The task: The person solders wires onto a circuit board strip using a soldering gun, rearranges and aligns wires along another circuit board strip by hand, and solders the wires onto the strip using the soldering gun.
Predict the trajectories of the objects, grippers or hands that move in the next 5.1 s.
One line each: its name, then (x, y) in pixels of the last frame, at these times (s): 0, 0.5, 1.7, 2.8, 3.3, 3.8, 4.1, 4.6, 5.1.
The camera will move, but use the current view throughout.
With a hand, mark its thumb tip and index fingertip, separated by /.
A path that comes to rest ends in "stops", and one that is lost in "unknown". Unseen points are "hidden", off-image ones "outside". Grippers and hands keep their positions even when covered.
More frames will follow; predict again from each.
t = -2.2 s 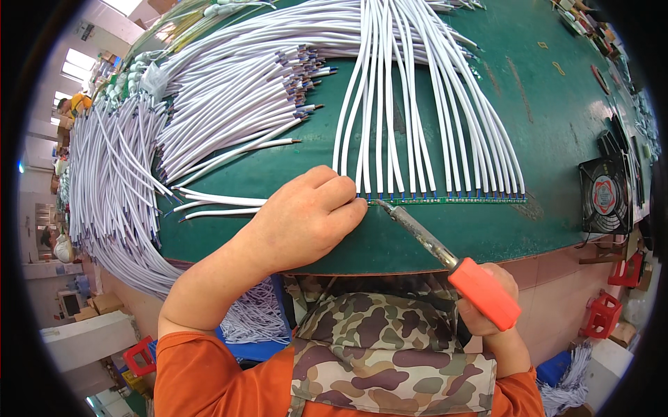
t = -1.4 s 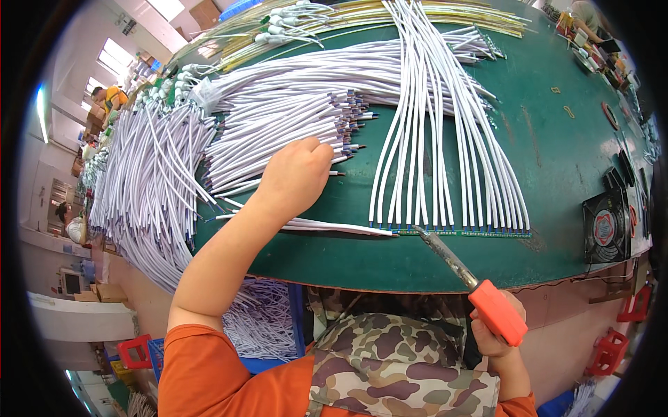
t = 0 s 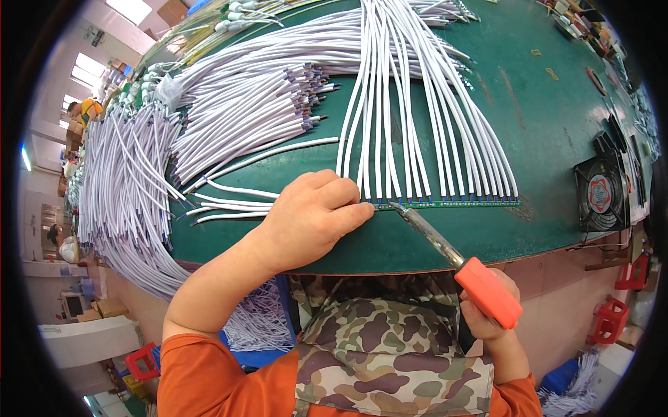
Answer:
soldering gun with orange handle: (470, 273) (463, 272) (455, 276) (474, 275) (477, 273) (479, 275) (475, 270) (470, 272) (465, 274)
short white wire: (276, 196) (280, 196) (283, 198) (292, 197) hidden hidden hidden hidden hidden
short white wire: (261, 154) (261, 154) (261, 154) (240, 165) (242, 192) (269, 195) (288, 191) stops
left hand: (350, 217)/(367, 208) (353, 219)/(370, 211) (353, 224)/(374, 212) (319, 145)/(329, 135) (348, 190)/(370, 179) (363, 211)/(379, 196) (359, 217)/(378, 210) stops
right hand: (461, 297)/(466, 291) (458, 295)/(462, 289) (458, 293)/(474, 268) (467, 295)/(471, 291) (471, 296)/(476, 290) (471, 296)/(475, 292) (467, 294)/(472, 287) (464, 291)/(468, 287) (465, 291)/(468, 282)

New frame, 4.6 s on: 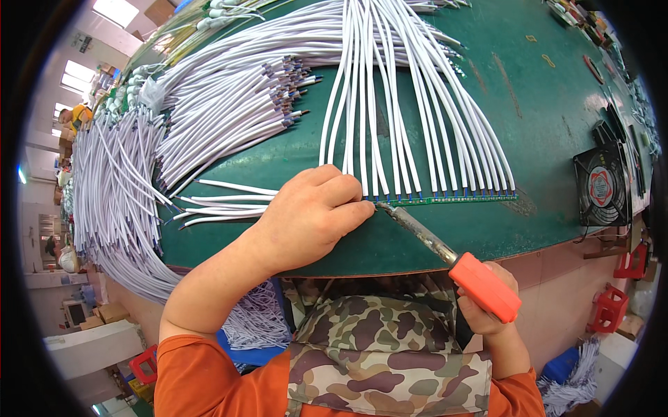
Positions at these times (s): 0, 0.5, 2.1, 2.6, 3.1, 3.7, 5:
soldering gun with orange handle: (466, 269) (460, 272) (464, 272) (457, 269) (467, 271) (478, 271) (481, 272)
short white wire: (272, 192) (274, 193) (274, 194) (275, 193) (276, 195) (250, 190) hidden
left hand: (349, 215)/(367, 209) (350, 217)/(368, 208) (349, 220)/(367, 208) (349, 219)/(366, 208) (351, 220)/(366, 209) (338, 204)/(353, 186) (343, 186)/(365, 167)
right hand: (460, 289)/(464, 285) (460, 289)/(463, 280) (459, 295)/(470, 274) (455, 296)/(476, 265) (461, 294)/(469, 278) (468, 295)/(474, 287) (474, 294)/(478, 290)

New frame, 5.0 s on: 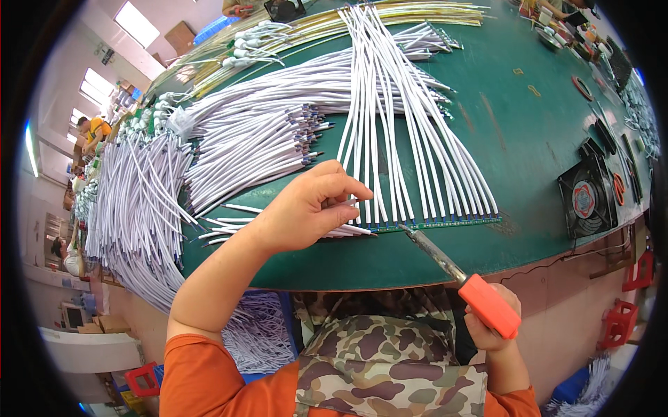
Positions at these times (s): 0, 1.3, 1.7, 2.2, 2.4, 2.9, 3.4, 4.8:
soldering gun with orange handle: (473, 289) (470, 290) (465, 287) (461, 288) (459, 290) (457, 290) (464, 288) (476, 281)
short white wire: (259, 211) (299, 220) stops
left hand: (350, 214)/(368, 199) (364, 243)/(377, 238) (363, 240)/(378, 234) (363, 240)/(379, 235) (362, 240)/(378, 235) (363, 240)/(379, 235) (362, 241)/(379, 235) (267, 119)/(270, 109)
right hand: (466, 308)/(471, 305) (461, 313)/(468, 304) (458, 308)/(463, 301) (461, 305)/(462, 298) (461, 305)/(463, 295) (460, 303)/(472, 281) (462, 305)/(468, 292) (465, 315)/(480, 282)

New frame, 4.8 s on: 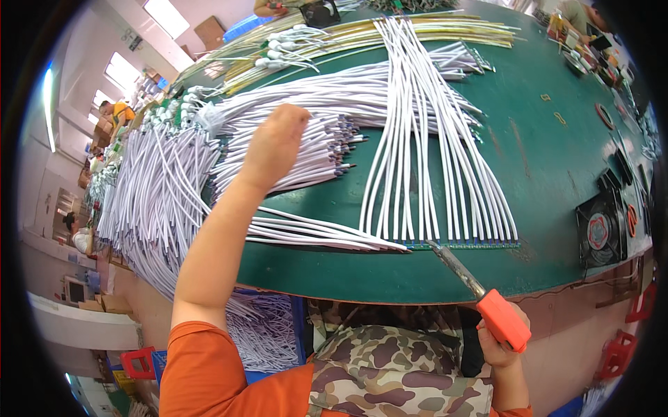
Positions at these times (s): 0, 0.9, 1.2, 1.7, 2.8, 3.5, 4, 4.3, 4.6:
soldering gun with orange handle: (490, 302) (489, 306) (487, 304) (481, 305) (476, 308) (486, 309) (485, 302) (487, 302) (493, 302)
short white wire: (254, 136) (328, 223) (336, 218) (336, 224) stops
short white wire: hidden hidden hidden hidden hidden hidden hidden (259, 136) (295, 147)
left hand: (304, 123)/(308, 114) (393, 251)/(414, 242) (395, 256)/(413, 248) (394, 258)/(412, 249) (394, 260)/(411, 249) (397, 260)/(411, 248) (313, 126)/(315, 117) (316, 128)/(314, 126) (340, 145)/(373, 134)
right hand: (475, 334)/(493, 304) (480, 328)/(486, 324) (473, 331)/(488, 307) (474, 326)/(478, 319) (473, 327)/(493, 302) (478, 326)/(482, 322) (472, 333)/(490, 304) (473, 334)/(489, 307) (477, 332)/(496, 304)

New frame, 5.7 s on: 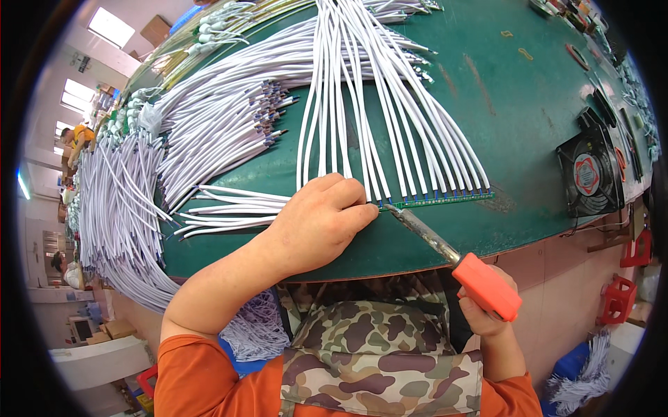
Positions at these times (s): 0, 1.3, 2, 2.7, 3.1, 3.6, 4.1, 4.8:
short white wire: hidden hidden hidden hidden hidden (172, 150) (251, 194) (294, 194)
left hand: (355, 220)/(371, 212) (357, 223)/(372, 212) (358, 222)/(372, 212) (360, 225)/(373, 211) (239, 97)/(240, 89) (259, 113)/(259, 102) (350, 206)/(359, 184) (364, 218)/(382, 209)

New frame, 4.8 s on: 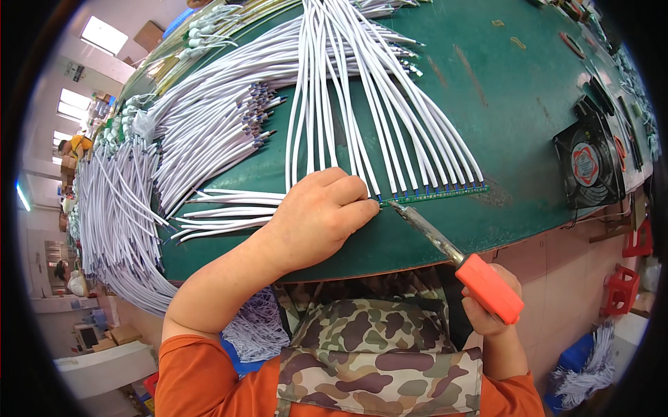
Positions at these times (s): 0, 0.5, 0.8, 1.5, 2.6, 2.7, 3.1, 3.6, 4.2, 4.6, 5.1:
soldering gun with orange handle: (471, 270) (463, 267) (461, 269) (458, 272) (480, 261) (475, 257) (475, 259) (480, 262) (477, 266) (482, 270) (476, 270)
short white wire: (280, 196) (283, 196) (285, 196) (285, 196) (259, 201) (259, 201) (259, 201) hidden hidden hidden hidden
short white wire: hidden hidden hidden hidden hidden hidden (178, 124) (247, 196) (262, 195) (293, 193) (296, 194)
left hand: (354, 216)/(372, 207) (354, 218)/(373, 208) (354, 218)/(373, 208) (352, 219)/(371, 209) (263, 112)/(266, 101) (238, 92)/(237, 83) (242, 94)/(239, 89) (348, 203)/(369, 184) (357, 204)/(372, 181) (369, 212)/(387, 205) (368, 214)/(386, 206)
right hand: (465, 290)/(469, 286) (457, 288)/(463, 283) (459, 290)/(462, 285) (458, 290)/(474, 266) (468, 289)/(472, 283) (465, 288)/(469, 281) (464, 290)/(471, 283) (467, 297)/(485, 265) (464, 298)/(477, 273) (472, 294)/(479, 287) (469, 293)/(476, 284)

